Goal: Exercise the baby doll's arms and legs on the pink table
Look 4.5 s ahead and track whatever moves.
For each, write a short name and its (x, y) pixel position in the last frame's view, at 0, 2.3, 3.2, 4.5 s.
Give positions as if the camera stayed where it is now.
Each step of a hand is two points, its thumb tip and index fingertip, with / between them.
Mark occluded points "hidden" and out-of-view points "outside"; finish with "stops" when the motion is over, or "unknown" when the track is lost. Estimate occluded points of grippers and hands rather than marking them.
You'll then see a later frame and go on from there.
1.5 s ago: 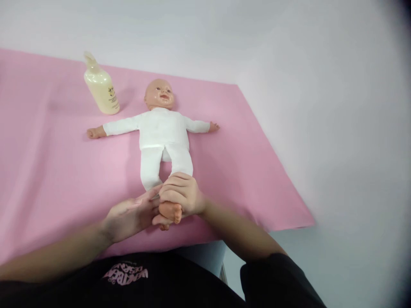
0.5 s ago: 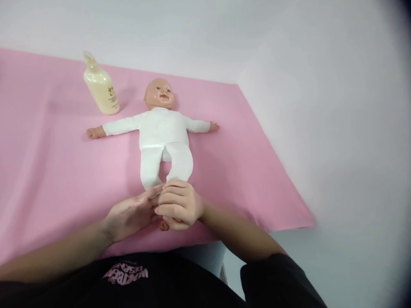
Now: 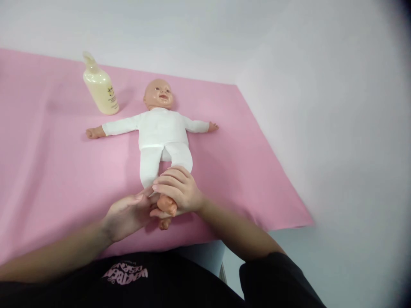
left hand: (149, 193)/(171, 195) (149, 196)/(174, 188) (159, 211)/(182, 207) (166, 209)/(175, 229)
right hand: (150, 215)/(151, 193) (160, 220)/(157, 201) (164, 210)/(161, 209) (163, 214)/(167, 216)

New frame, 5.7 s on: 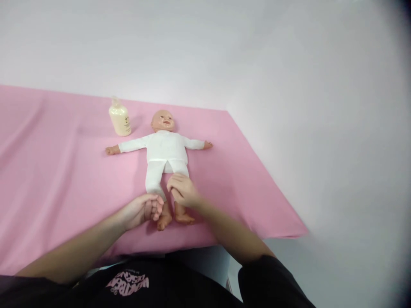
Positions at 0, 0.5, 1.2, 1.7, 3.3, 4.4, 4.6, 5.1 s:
left hand: (160, 197)/(161, 204) (159, 185)/(154, 171) (134, 134)/(139, 133) (139, 134)/(134, 128) (147, 137)/(139, 127) unknown
right hand: (171, 188)/(169, 193) (178, 172)/(175, 164) (197, 136)/(196, 137) (193, 140)/(205, 132) (193, 141)/(198, 131) (197, 140)/(208, 129) (185, 145)/(185, 135) (196, 142)/(206, 131)

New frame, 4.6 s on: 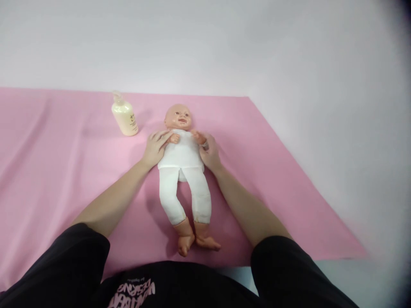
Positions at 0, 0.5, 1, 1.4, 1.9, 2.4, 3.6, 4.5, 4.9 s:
left hand: (167, 141)/(171, 132) (140, 129)/(130, 120) (160, 137)/(156, 123) (168, 142)/(171, 132) (137, 129)/(132, 121) (157, 135)/(157, 123) (142, 130)/(139, 121) (134, 130)/(133, 126) (136, 130)/(131, 124)
right hand: (199, 144)/(199, 132) (212, 139)/(225, 125) (206, 141)/(214, 127) (198, 148)/(193, 137) (216, 137)/(226, 124) (206, 138)/(210, 123) (219, 138)/(224, 125) (215, 138)/(220, 128) (215, 139)/(222, 127)

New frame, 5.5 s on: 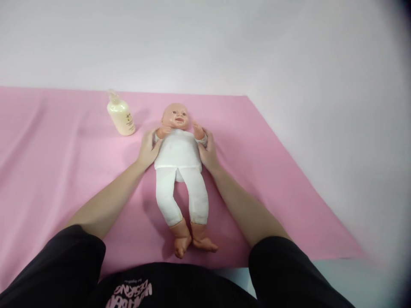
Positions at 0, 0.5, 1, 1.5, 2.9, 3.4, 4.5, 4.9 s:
left hand: (162, 139)/(159, 129) (131, 129)/(131, 126) (161, 138)/(160, 126) (144, 131)/(139, 121) (126, 130)/(127, 125) (139, 131)/(135, 119) (129, 129)/(130, 125) (167, 142)/(167, 132)
right hand: (198, 143)/(201, 129) (216, 136)/(225, 128) (198, 140)/(202, 129) (203, 138)/(212, 125) (212, 137)/(221, 126) (210, 138)/(215, 126) (216, 137)/(219, 127) (195, 144)/(194, 135)

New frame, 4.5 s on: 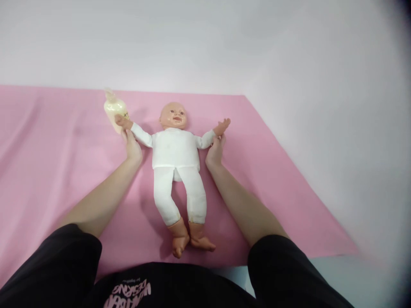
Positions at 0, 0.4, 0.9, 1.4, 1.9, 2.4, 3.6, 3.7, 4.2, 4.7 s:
left hand: (126, 128)/(128, 124) (165, 141)/(165, 132) (137, 128)/(137, 121) (139, 129)/(137, 120) (157, 136)/(154, 126) (130, 129)/(131, 124) (130, 132)/(133, 125) (130, 131)/(133, 124) (160, 138)/(156, 127) (139, 130)/(136, 123)
right hand: (214, 136)/(217, 126) (193, 144)/(192, 134) (209, 137)/(211, 127) (209, 138)/(211, 129) (195, 142)/(196, 132) (214, 136)/(214, 131) (214, 136)/(214, 130) (215, 136)/(215, 130) (193, 140)/(195, 132) (206, 136)/(207, 130)

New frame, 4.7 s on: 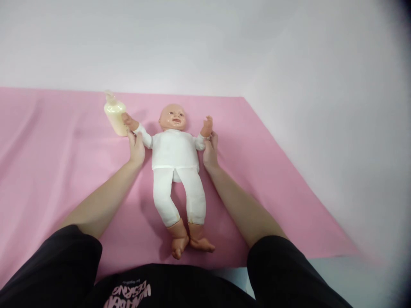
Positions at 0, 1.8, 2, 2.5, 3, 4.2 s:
left hand: (139, 132)/(136, 124) (143, 132)/(143, 127) (159, 139)/(156, 129) (141, 132)/(139, 127) (137, 131)/(138, 127) (135, 131)/(136, 126)
right hand: (205, 138)/(206, 132) (210, 137)/(213, 130) (195, 142)/(197, 133) (203, 139)/(207, 131) (209, 137)/(212, 129) (209, 138)/(216, 128)

